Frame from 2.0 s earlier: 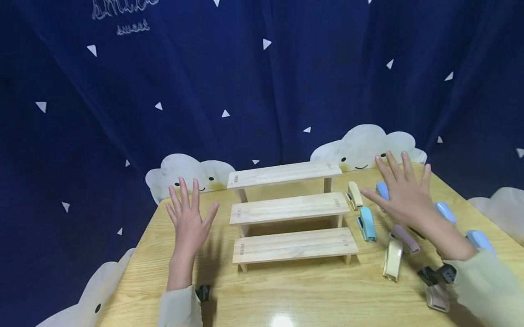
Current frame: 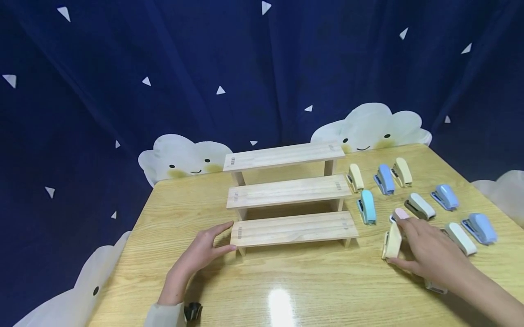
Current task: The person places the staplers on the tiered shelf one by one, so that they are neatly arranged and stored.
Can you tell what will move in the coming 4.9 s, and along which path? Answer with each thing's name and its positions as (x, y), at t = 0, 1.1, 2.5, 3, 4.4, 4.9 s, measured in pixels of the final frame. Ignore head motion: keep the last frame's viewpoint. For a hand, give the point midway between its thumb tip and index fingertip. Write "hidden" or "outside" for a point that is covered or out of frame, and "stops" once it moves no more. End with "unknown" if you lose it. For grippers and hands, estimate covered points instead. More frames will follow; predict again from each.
cream mini stapler: (392, 243) (385, 215) (282, 150) (253, 148) (242, 151) (242, 151)
right hand: (393, 241) (390, 216) (285, 151) (255, 149) (251, 148) (298, 147)

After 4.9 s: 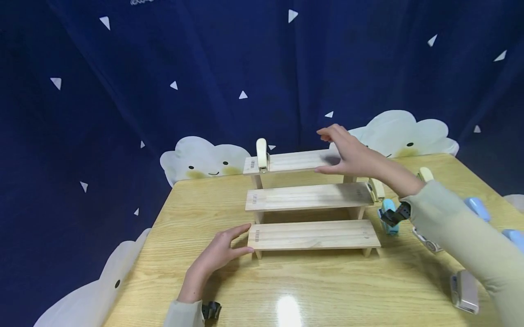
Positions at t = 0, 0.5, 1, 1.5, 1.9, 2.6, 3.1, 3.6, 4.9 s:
turquoise mini stapler: (390, 214) (390, 214) (390, 214) (390, 214) (387, 215) (387, 203) (391, 179) (381, 162) (307, 151)
right hand: (319, 152) (372, 172) (388, 201) (389, 215) (390, 215) (394, 201) (400, 180) (389, 162) (312, 151)

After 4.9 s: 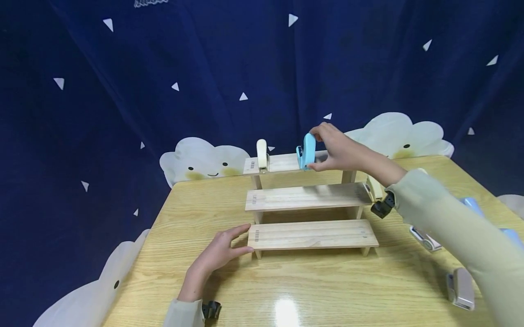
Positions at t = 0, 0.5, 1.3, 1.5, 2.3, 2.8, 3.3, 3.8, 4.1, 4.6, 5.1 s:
turquoise mini stapler: (307, 152) (292, 153) (287, 153) stops
cream mini stapler: (373, 188) (373, 188) (373, 188) (373, 188) (373, 188) (373, 188) (373, 188) (373, 186) (374, 186) (374, 179) (379, 165)
right hand: (312, 151) (296, 152) (288, 153) (295, 148) (364, 149) (376, 168) (375, 181) (374, 185) (375, 187) (378, 178) (385, 166)

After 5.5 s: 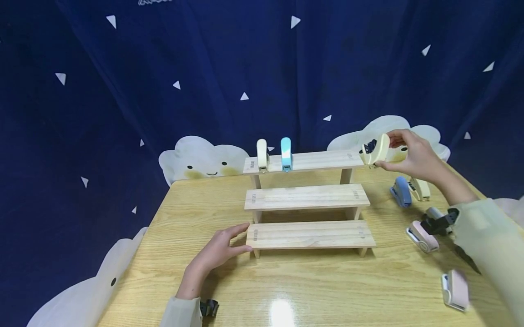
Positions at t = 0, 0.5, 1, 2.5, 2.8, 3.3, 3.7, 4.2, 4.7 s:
cream mini stapler: (377, 151) (351, 145) (329, 148) (312, 151) stops
right hand: (384, 152) (359, 144) (335, 147) (324, 147) (350, 144) (387, 160) (400, 174) (400, 187) (402, 189)

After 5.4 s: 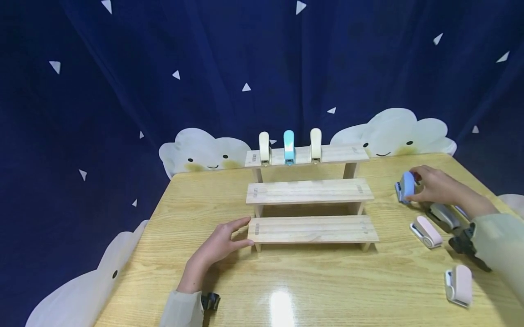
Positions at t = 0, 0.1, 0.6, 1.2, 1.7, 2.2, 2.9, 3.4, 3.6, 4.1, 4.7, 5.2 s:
periwinkle blue mini stapler: (405, 187) (405, 186) (400, 173) (395, 159) (388, 146) (371, 141) (350, 143) (346, 144) stops
right hand: (409, 187) (408, 185) (405, 172) (403, 159) (396, 146) (379, 140) (357, 141) (350, 143) (350, 143) (382, 140) (416, 154) (425, 171)

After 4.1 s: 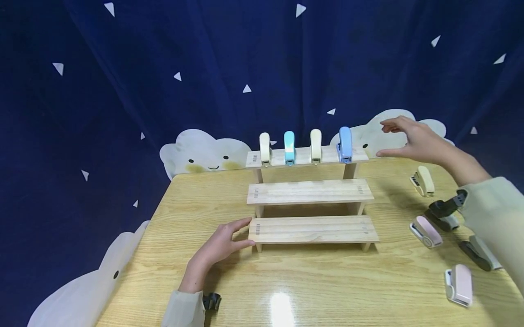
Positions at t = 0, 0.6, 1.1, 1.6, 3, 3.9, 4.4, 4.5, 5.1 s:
cream mini stapler: (423, 181) (423, 181) (423, 181) (421, 178) (424, 172) (402, 170) (358, 180) (348, 182) (299, 188)
right hand: (381, 141) (415, 155) (424, 172) (423, 179) (428, 173) (405, 169) (362, 177) (354, 178) (304, 185)

